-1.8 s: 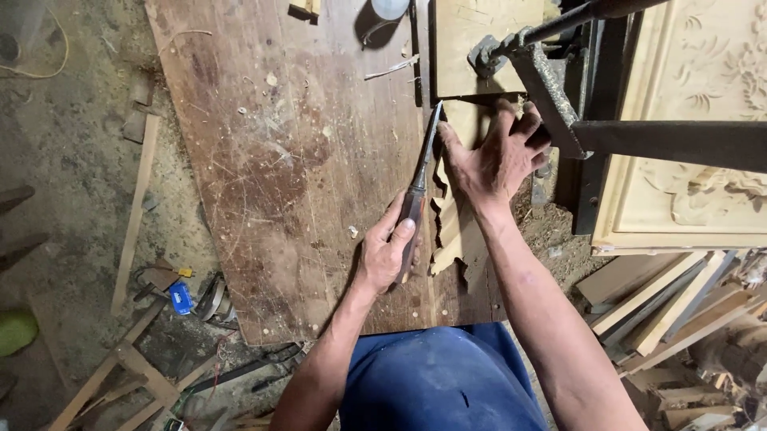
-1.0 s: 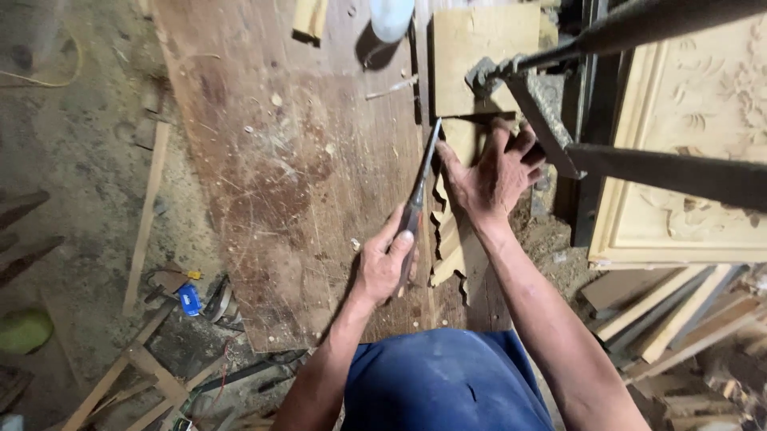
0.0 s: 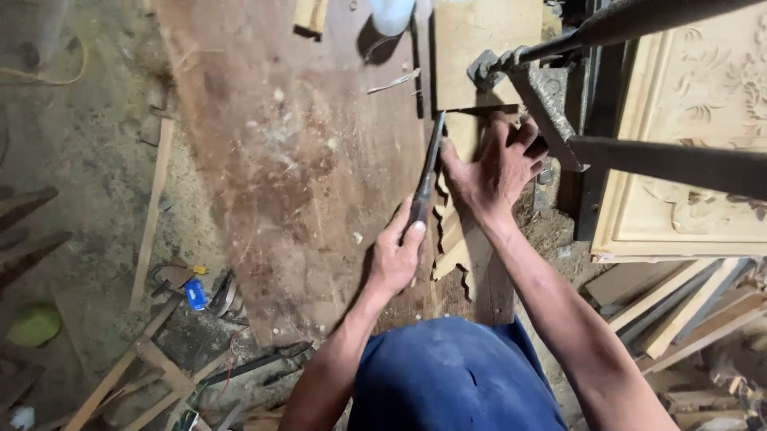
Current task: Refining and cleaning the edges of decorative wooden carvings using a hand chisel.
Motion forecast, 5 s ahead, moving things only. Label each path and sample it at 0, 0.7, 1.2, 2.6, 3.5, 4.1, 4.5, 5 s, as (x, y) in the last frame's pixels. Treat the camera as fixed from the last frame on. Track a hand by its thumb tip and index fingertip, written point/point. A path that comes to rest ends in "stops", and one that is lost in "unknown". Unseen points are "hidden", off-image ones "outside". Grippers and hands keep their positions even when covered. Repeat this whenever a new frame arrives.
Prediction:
chisel with dark wooden handle: (423, 198) (391, 291) (339, 349) (310, 416) (295, 386) (281, 394) (292, 302) (292, 240)
carved wooden corner bracket: (467, 198) (454, 297) (454, 297) (454, 297) (454, 297) (454, 297) (454, 297) outside
left hand: (423, 229)/(418, 198) (374, 315)/(393, 288) (331, 380)/(342, 335) outside/(332, 429) (297, 420)/(293, 378) (293, 419)/(291, 385) (311, 327)/(284, 311) (307, 278)/(283, 250)
right hand: (448, 148)/(494, 117) (415, 212)/(417, 208) (355, 98)/(395, 48) (293, 357)/(268, 334) (462, 128)/(504, 116) (289, 264)/(280, 228) (439, 245)/(512, 190) (615, 422)/(556, 330)

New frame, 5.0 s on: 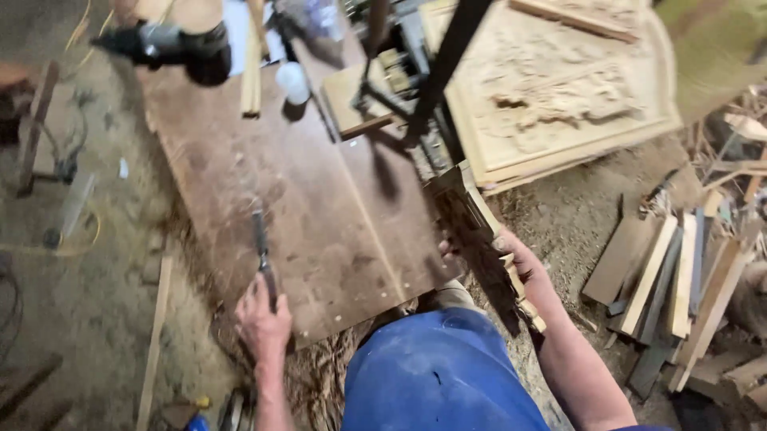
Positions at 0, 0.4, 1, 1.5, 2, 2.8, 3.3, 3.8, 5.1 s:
carved wooden corner bracket: (482, 245) (565, 203) (550, 123) outside outside outside outside outside outside
carved wooden corner bracket: (569, 96) (569, 96) (569, 96) (569, 96) (569, 96) (616, 125) (642, 124) (685, 19) outside
left hand: (283, 297)/(258, 275) (340, 285)/(311, 265) (546, 203)/(528, 181) (504, 161)/(480, 140) (423, 221)/(399, 213) (386, 238)/(375, 222) (453, 231)/(448, 217) (399, 227)/(394, 213) (401, 231)/(396, 217)
right hand: (491, 247)/(447, 221) (560, 183)/(491, 181) (556, 144)/(527, 143) (588, 37)/(580, 31) (581, 129)/(551, 73) (650, 128)/(570, 117) (686, 118)/(589, 122) (732, 0)/(652, 7) outside

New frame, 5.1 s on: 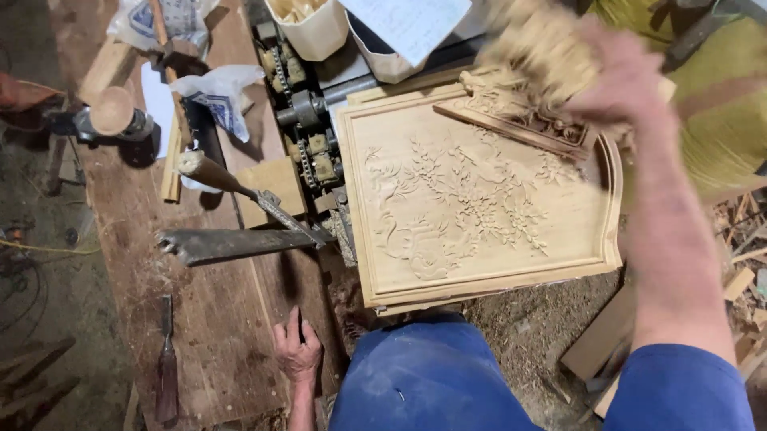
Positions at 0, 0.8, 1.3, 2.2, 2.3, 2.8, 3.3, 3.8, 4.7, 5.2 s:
carved wooden corner bracket: (545, 66) (474, 184) (465, 224) stops
carved wooden corner bracket: (545, 50) (474, 171) (470, 211) stops
carved wooden corner bracket: (527, 117) (527, 117) (527, 113) (527, 103) (525, 102) (491, 178) (419, 305) (319, 347) (276, 340) (301, 292)
left hand: (301, 324)/(296, 310) (297, 322)/(293, 309) (299, 322)/(295, 308) (299, 321)/(291, 308) (298, 321)/(291, 308) (313, 319)/(305, 306) (398, 310)/(391, 315) (302, 350)/(299, 357) (249, 351)/(259, 343) (198, 387)/(172, 372)
right hand: (560, 113)/(576, 30) (490, 222)/(492, 160) (525, 154)/(532, 95) (524, 154)/(549, 99) (524, 150)/(549, 100) (516, 229)/(531, 200) (464, 366)/(476, 312) (363, 399)/(382, 356) (293, 391)/(323, 357) (306, 332)/(337, 314)

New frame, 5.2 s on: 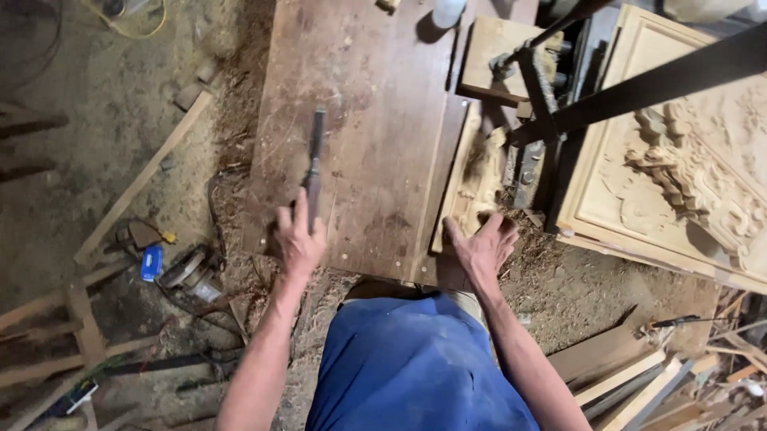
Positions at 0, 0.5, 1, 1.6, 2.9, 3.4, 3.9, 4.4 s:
chisel with dark wooden handle: (313, 176) (435, 207) (434, 205) (434, 200) (440, 176) (359, 150) (331, 142) (305, 130)
carved wooden corner bracket: (477, 180) (479, 166) (478, 166) (478, 165) (478, 164) (475, 173) (481, 174) (490, 218)
left hand: (317, 221)/(305, 192) (430, 254)/(421, 223) (429, 251)/(420, 219) (432, 248)/(423, 218) (440, 222)/(431, 191) (367, 178)/(357, 164) (358, 169)/(342, 153) (321, 156)/(304, 141)
right hand: (450, 221)/(483, 220) (457, 187)/(489, 165) (460, 188)/(486, 162) (460, 190)/(486, 164) (459, 191)/(485, 162) (455, 189)/(485, 159) (435, 200)/(495, 161) (485, 264)/(509, 204)

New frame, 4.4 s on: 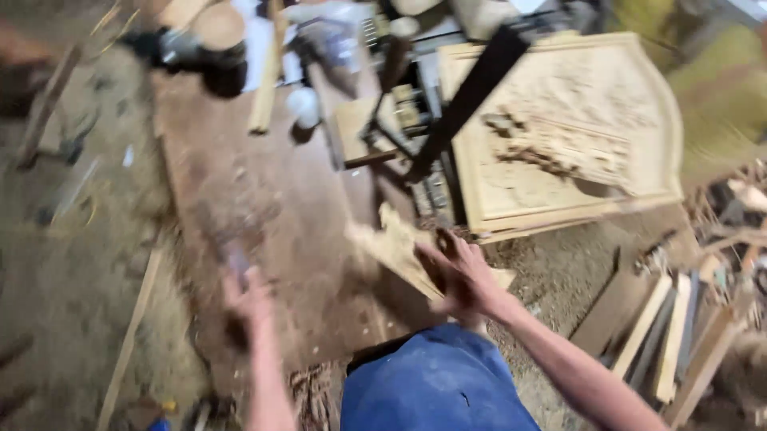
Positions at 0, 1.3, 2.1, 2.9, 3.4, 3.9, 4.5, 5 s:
chisel with dark wooden handle: (235, 254) (266, 242) stops
carved wooden corner bracket: (563, 153) hidden (591, 194) (441, 419) outside outside outside outside
carved wooden corner bracket: (570, 144) (570, 144) (606, 182) (444, 406) (354, 412) (260, 421) outside outside
carved wooden corner bracket: (413, 254) (564, 159) (618, 171) (454, 406) (327, 394) (235, 410) outside outside
left hand: (259, 268)/(239, 263) (371, 279)/(356, 273) (372, 279)/(354, 271) outside/(429, 428) outside outside outside outside
right hand: (431, 294)/(422, 235) (547, 164)/(538, 130) (584, 158)/(544, 166) (422, 365)/(435, 376) (308, 386)/(299, 389) (216, 418)/outside outside outside

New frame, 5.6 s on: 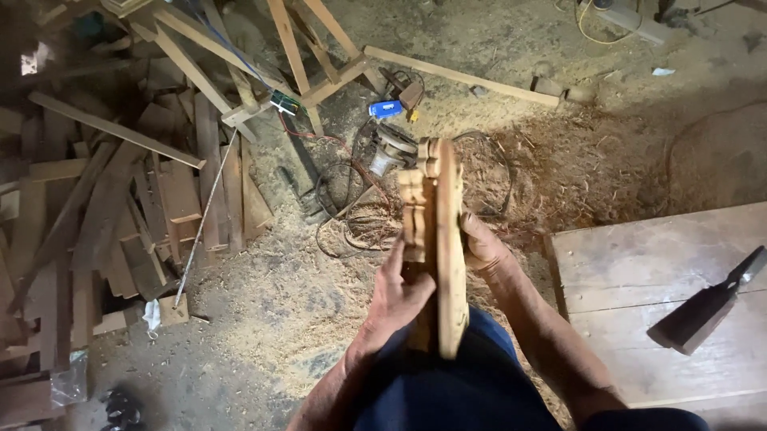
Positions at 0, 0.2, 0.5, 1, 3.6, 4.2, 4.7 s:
carved wooden corner bracket: (413, 239) (395, 239) (377, 248) (371, 233) outside hidden hidden
carved wooden corner bracket: (427, 239) (406, 239) (384, 239) (384, 229) outside hidden hidden
carved wooden corner bracket: (449, 245) (445, 257) (485, 241) (404, 232) outside hidden hidden
left hand: (433, 271)/(421, 224) (410, 270)/(403, 231) (365, 263)/(353, 223) (383, 267)/(351, 225) outside unknown
right hand: (458, 208)/(427, 197) (459, 225)/(440, 200) (488, 205)/(484, 188) (401, 245)/(405, 201) unknown

